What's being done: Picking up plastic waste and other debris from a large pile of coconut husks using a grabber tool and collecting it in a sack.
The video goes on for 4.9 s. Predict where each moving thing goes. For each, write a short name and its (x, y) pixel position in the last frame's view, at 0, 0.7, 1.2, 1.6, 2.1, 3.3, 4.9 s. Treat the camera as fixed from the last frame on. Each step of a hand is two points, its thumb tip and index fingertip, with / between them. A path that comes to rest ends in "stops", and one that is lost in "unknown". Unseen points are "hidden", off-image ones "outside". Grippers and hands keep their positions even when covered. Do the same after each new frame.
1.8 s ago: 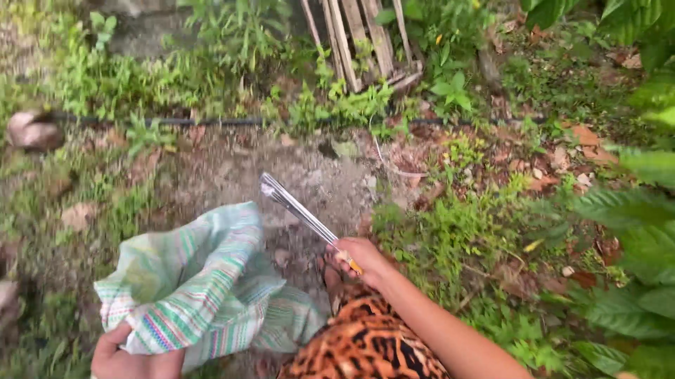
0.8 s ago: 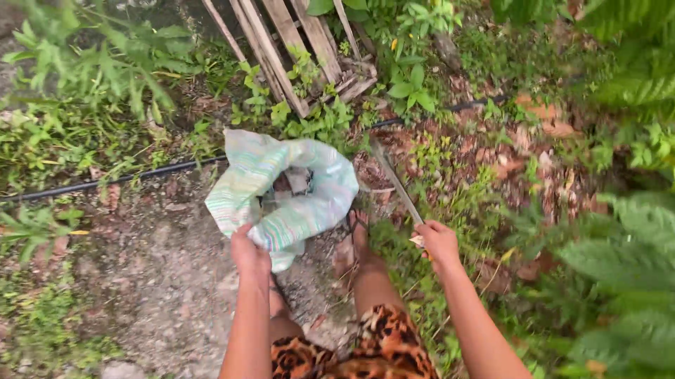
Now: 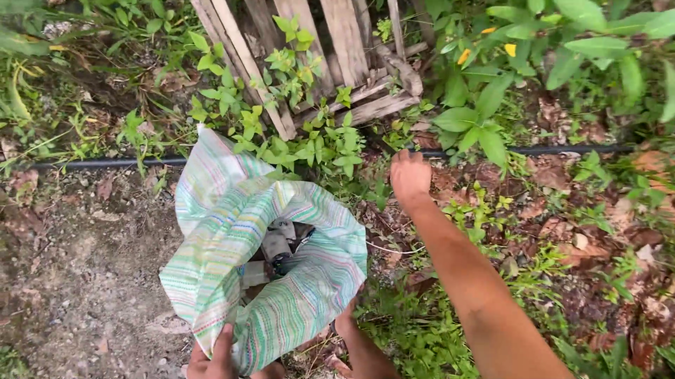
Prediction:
striped woven sack: (258, 258) (240, 253) (185, 292) outside outside outside outside
metal tongs with yellow handle: (409, 297) (441, 234) (202, 350) (92, 359) outside outside outside
small black plastic wrapper: hidden (372, 167) (113, 364) outside outside hidden hidden
left hand: (230, 328)/(223, 316) (251, 335)/(225, 340) outside/(147, 370) outside outside outside outside
right hand: (400, 171)/(403, 164) (488, 289)/(487, 273) (273, 357)/(263, 336) (101, 361)/(96, 336) outside outside outside

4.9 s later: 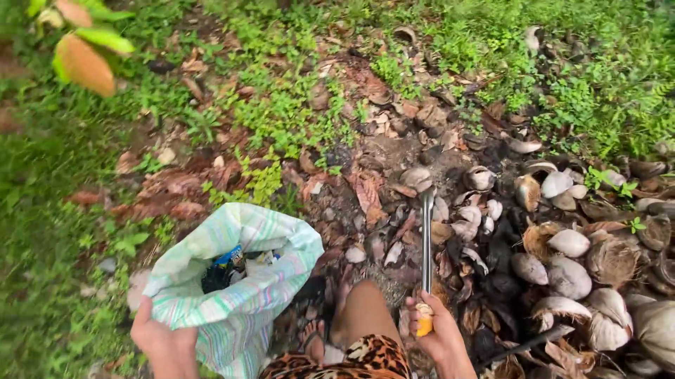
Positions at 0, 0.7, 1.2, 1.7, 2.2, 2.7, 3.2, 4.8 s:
striped woven sack: (234, 282) hidden hidden outside outside outside outside outside
metal tongs with yellow handle: (426, 258) (451, 104) (507, 104) (557, 97) (580, 116) outside outside outside
right hand: (424, 295)/(418, 297) (452, 124)/(447, 127) (497, 116)/(489, 115) (540, 106)/(532, 104) (566, 122)/(558, 119) (672, 137)/(662, 134) outside outside

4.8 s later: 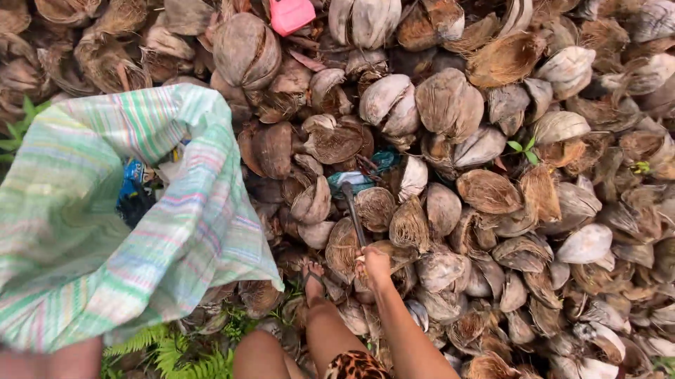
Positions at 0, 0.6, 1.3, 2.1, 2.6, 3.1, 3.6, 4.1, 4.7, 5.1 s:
striped woven sack: (127, 216) (197, 187) (223, 186) (229, 192) (238, 180) stops
metal tongs with yellow handle: (356, 223) (400, 232) (376, 212) (371, 197) (387, 205) (372, 201) (374, 192) (415, 259) (404, 265) (397, 278)
large dark green plastic bag: (356, 179) (383, 172) (355, 171) (365, 156) (387, 158) (380, 160) (362, 150) (378, 161) (389, 186) (390, 210)
left hand: outside (106, 208)/(125, 187) (190, 220)/(203, 214) (210, 251)/(228, 249) (405, 224)/(392, 229) (386, 208)/(382, 224) (364, 184)/(359, 194) (357, 170)/(355, 138) (381, 210)/(370, 217) (380, 233)/(368, 241)
right hand: (367, 250)/(360, 252) (409, 270)/(399, 271) (388, 232)/(378, 238) (379, 225)/(373, 240) (396, 247)/(389, 256) (385, 252)/(380, 259) (369, 237)/(356, 247) (406, 293)/(387, 297) (399, 304)/(381, 310) (393, 313)/(377, 324)

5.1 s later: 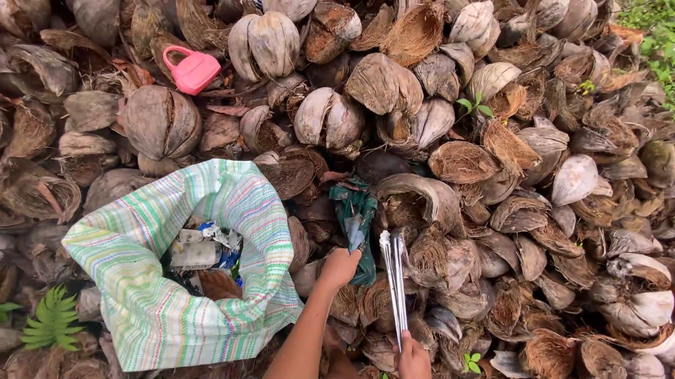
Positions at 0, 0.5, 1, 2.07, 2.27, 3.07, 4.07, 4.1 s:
metal tongs with yellow handle: (397, 290) (395, 306) outside outside outside outside outside outside
large dark green plastic bag: (354, 221) (359, 241) (378, 323) (439, 378) (447, 378) outside outside outside
left hand: (356, 249)/(349, 263) (362, 271)/(355, 288) (378, 352)/(377, 367) outside outside outside unknown
right hand: (406, 330)/(395, 350) (402, 337)/(389, 355) outside unknown

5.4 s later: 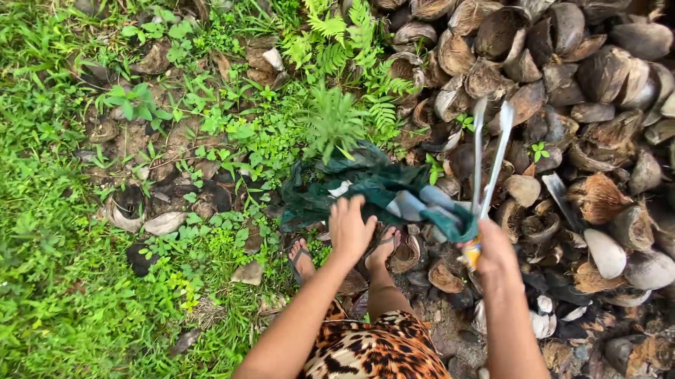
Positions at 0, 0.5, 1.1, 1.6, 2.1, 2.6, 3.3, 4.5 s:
metal tongs with yellow handle: (486, 174) outside (510, 148) (457, 105) (585, 40) outside outside outside
large dark green plastic bag: (369, 192) (509, 112) (397, 72) outside (370, 101) (452, 110) (433, 103) (419, 104)
left hand: (380, 218)/(365, 203) (458, 126)/(445, 123) outside outside outside (294, 7)/(280, 28) outside (451, 109)/(445, 129)
right hand: (475, 216)/(465, 218) outside/(674, 36) (458, 183)/(461, 188) (386, 153)/(389, 151) (525, 120)/(526, 120) outside (668, 51)/outside outside/(584, 1)

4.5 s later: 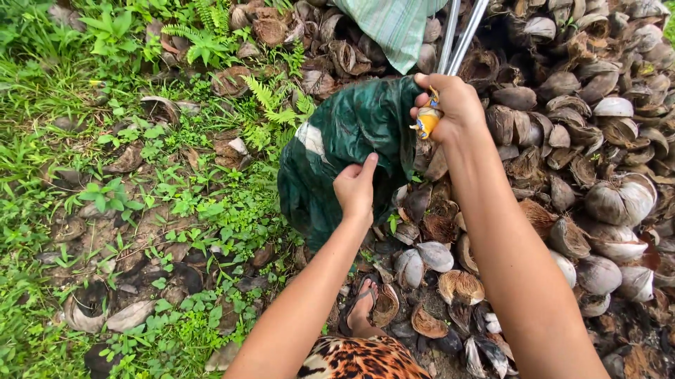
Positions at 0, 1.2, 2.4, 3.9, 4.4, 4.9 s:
metal tongs with yellow handle: (454, 47) (523, 54) (483, 23) (422, 59) (515, 17) (598, 41)
large dark green plastic bag: (343, 153) (373, 135) (375, 159) (323, 154) (376, 126) (409, 126)
left hand: (368, 153)/(369, 169) (350, 177)/(334, 169) (303, 166)/(283, 155) (391, 92)/(381, 91) (309, 158)/(286, 153) (311, 120)/(302, 122)
right hand: (419, 74)/(423, 76) (476, 48)/(478, 56) (473, 72)/(471, 63) (397, 97)/(400, 103) (474, 48)/(481, 44) (557, 54)/(562, 52)

